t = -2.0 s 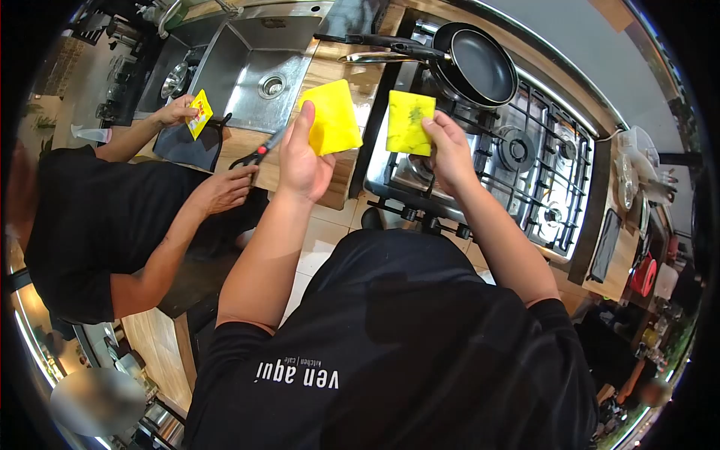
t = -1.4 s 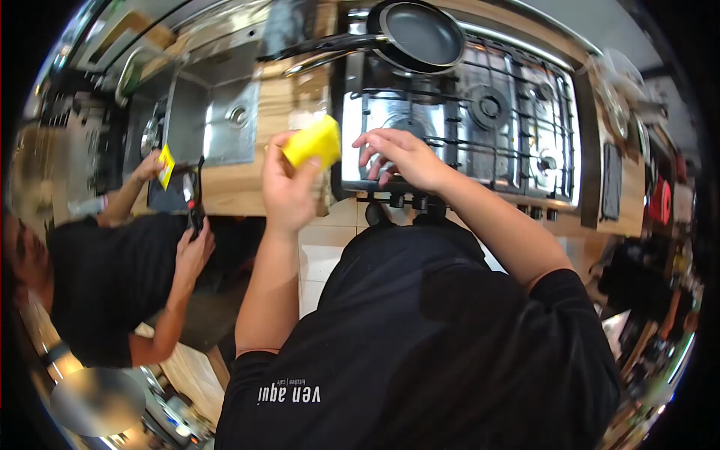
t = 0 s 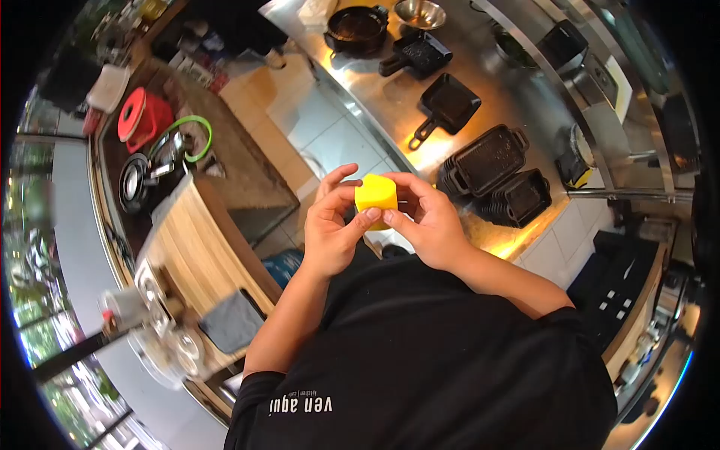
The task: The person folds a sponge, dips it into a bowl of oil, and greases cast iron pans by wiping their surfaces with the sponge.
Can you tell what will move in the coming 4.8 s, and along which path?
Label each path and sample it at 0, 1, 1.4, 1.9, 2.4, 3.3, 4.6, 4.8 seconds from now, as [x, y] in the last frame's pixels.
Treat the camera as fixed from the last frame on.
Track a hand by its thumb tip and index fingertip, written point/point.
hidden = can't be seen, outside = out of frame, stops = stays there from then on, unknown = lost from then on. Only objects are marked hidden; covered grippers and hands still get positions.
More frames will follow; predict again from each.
clean yellow sponge: [376, 198] [430, 97] [431, 52] [424, 24] [426, 24] [461, 93] [471, 105] hidden
left hand: [374, 209]/[370, 193] [427, 95]/[436, 86] [418, 46]/[432, 45] [425, 17]/[429, 20] [432, 18]/[435, 21] [460, 87]/[462, 90] [472, 99]/[476, 104] [447, 89]/[450, 91]
right hand: [385, 213]/[380, 184] [436, 102]/[440, 100] [437, 95]/[457, 81] [414, 132]/[429, 131] [400, 146]/[415, 145] [425, 123]/[438, 134] stops

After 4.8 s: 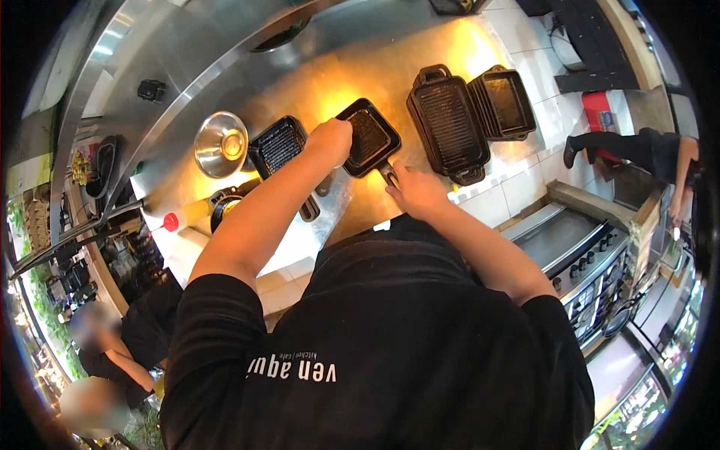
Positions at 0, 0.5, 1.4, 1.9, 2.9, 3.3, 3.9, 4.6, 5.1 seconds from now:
clean yellow sponge: hidden hidden [344, 146] [293, 190] [234, 140] [234, 141] [241, 141] [314, 145] [376, 136]
square cast iron grill pan: [367, 138] [368, 139] [363, 138] [343, 137] [343, 137] [346, 142] [349, 143] [323, 151] [335, 124]
left hand: [343, 143]/[344, 137] [351, 128]/[344, 125] [335, 150]/[337, 143] [288, 192]/[282, 181] [229, 143]/[230, 135] [232, 141]/[234, 134] [239, 147]/[238, 143] [307, 151]/[306, 141] [367, 147]/[370, 140]
right hand: [390, 189]/[400, 172] [392, 195]/[404, 178] [399, 210]/[402, 178] [308, 211]/[294, 170] [390, 201]/[399, 185] [388, 194]/[401, 177] [391, 194]/[399, 183] [345, 211]/[355, 193] [385, 196]/[389, 185]

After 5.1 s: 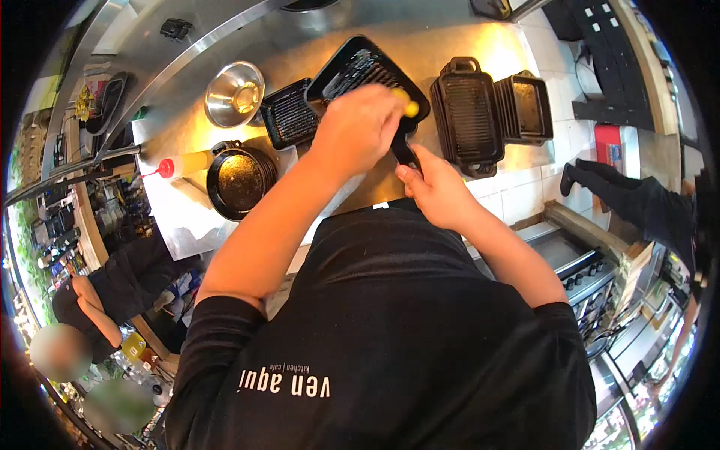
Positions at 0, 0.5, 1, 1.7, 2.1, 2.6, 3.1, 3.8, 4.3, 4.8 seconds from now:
clean yellow sponge: [406, 105] [371, 104] [385, 87] [354, 76] [404, 124] [423, 60] [368, 133] [352, 122] [354, 147] [319, 100]
square cast iron grill pan: [366, 85] [389, 81] [367, 92] [393, 88] [403, 80] [401, 85] [393, 79] [336, 84] [353, 80] [361, 73]
left hand: [395, 113]/[399, 107] [371, 109]/[373, 104] [377, 91]/[377, 84] [346, 89]/[346, 84] [394, 125]/[394, 116] [417, 70]/[418, 64] [358, 135]/[362, 128] [344, 114]/[348, 104] [346, 140]/[353, 133] [307, 112]/[308, 106]
right hand: [402, 168]/[406, 159] [422, 160]/[425, 157] [395, 173]/[399, 165] [417, 172]/[420, 160] [430, 164]/[431, 164] [428, 160]/[436, 149] [427, 159]/[432, 152] [380, 167]/[388, 143] [401, 159]/[410, 137] [421, 144]/[426, 129]

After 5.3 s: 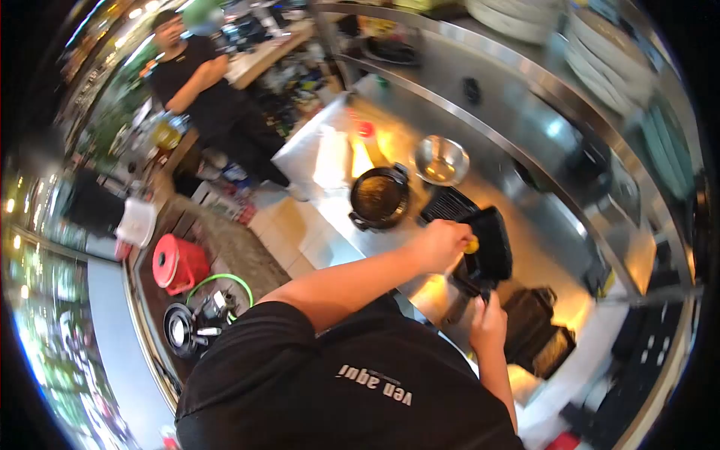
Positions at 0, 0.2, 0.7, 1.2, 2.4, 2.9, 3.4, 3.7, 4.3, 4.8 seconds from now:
clean yellow sponge: [470, 244] [468, 264] [389, 224] [379, 184] [357, 173] [348, 175] [351, 174] [352, 172] [360, 172] [370, 170]
square cast iron grill pan: [486, 247] [481, 233] [458, 229] [449, 209] stops
red-capped oil squeeze bottle: [371, 144] [371, 144] [371, 144] [371, 144] [458, 158] [454, 152] [453, 151] [454, 152] [457, 156] [481, 170]
left hand: [465, 246]/[468, 242] [462, 260]/[466, 259] [386, 222]/[390, 219] [372, 186]/[376, 181] [352, 176]/[356, 168] [344, 179]/[347, 171] [346, 178]/[349, 169] [348, 176]/[351, 167] [355, 175]/[358, 167] [365, 173]/[369, 164]
right hand: [479, 300]/[484, 295] [476, 287]/[484, 281] [443, 255]/[444, 260] [412, 208]/[417, 204] [452, 156]/[458, 159] [447, 153]/[455, 157] [447, 152]/[454, 156] [447, 153]/[455, 156] [454, 158]/[459, 160] [471, 174]/[483, 164]

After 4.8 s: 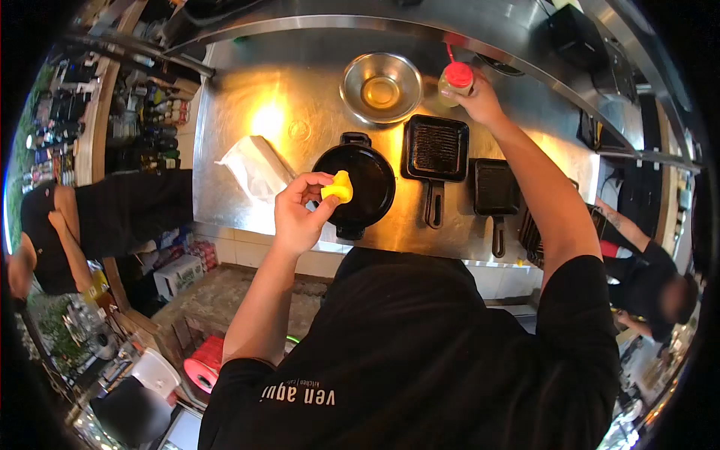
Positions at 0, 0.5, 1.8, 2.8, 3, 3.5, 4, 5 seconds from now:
clean yellow sponge: [338, 188] [388, 93] [550, 217] [576, 246] [536, 238] [577, 228] [548, 212] [526, 186]
square cast iron grill pan: [495, 187] [495, 187] [512, 197] [526, 194] [530, 196] [525, 196] [538, 189] [525, 183]
left hand: [335, 197]/[331, 182] [386, 94]/[385, 85] [542, 221]/[546, 213] [569, 246]/[574, 244] [535, 238]/[540, 236] [569, 226]/[575, 224] [549, 208]/[552, 205] [522, 185]/[525, 185]
right hand: [442, 93]/[447, 72] [496, 161]/[512, 136] [520, 259]/[518, 266] [535, 274]/[531, 278] [534, 273]/[530, 278] [526, 274]/[522, 274] [540, 268]/[534, 269] [529, 262]/[524, 265]

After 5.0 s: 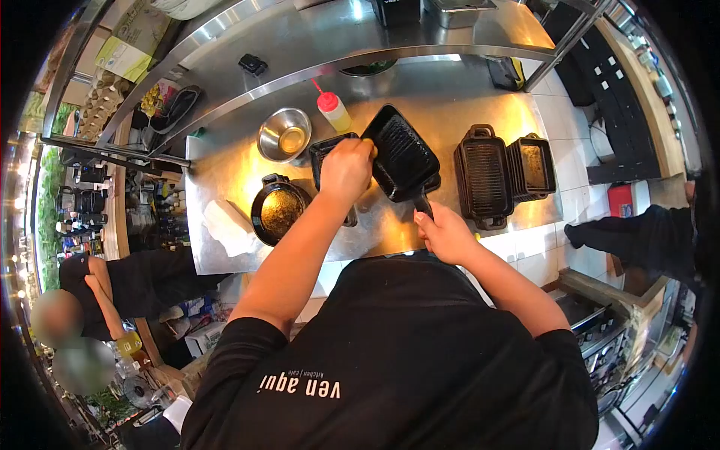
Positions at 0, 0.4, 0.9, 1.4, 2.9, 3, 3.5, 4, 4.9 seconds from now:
clean yellow sponge: [372, 150] [358, 149] [287, 137] [282, 138] [399, 161] [407, 176] [418, 193] [403, 166] [353, 151]
square cast iron grill pan: [401, 151] [388, 149] [416, 180] [418, 173] [407, 144] [404, 141] [409, 159] [424, 162] [412, 152]
left hand: [368, 150]/[371, 149] [353, 152]/[352, 147] [285, 132]/[285, 130] [273, 130]/[272, 130] [391, 164]/[392, 157] [401, 182]/[403, 177] [410, 194]/[408, 192] [398, 167]/[398, 163] [339, 157]/[338, 140]
right hand: [415, 216]/[419, 222] [400, 210]/[402, 214] [422, 233]/[424, 244] [420, 230]/[421, 240] [422, 207]/[426, 208] [419, 206]/[424, 207] [427, 220]/[432, 221] [445, 222]/[448, 229] [434, 217]/[440, 224]

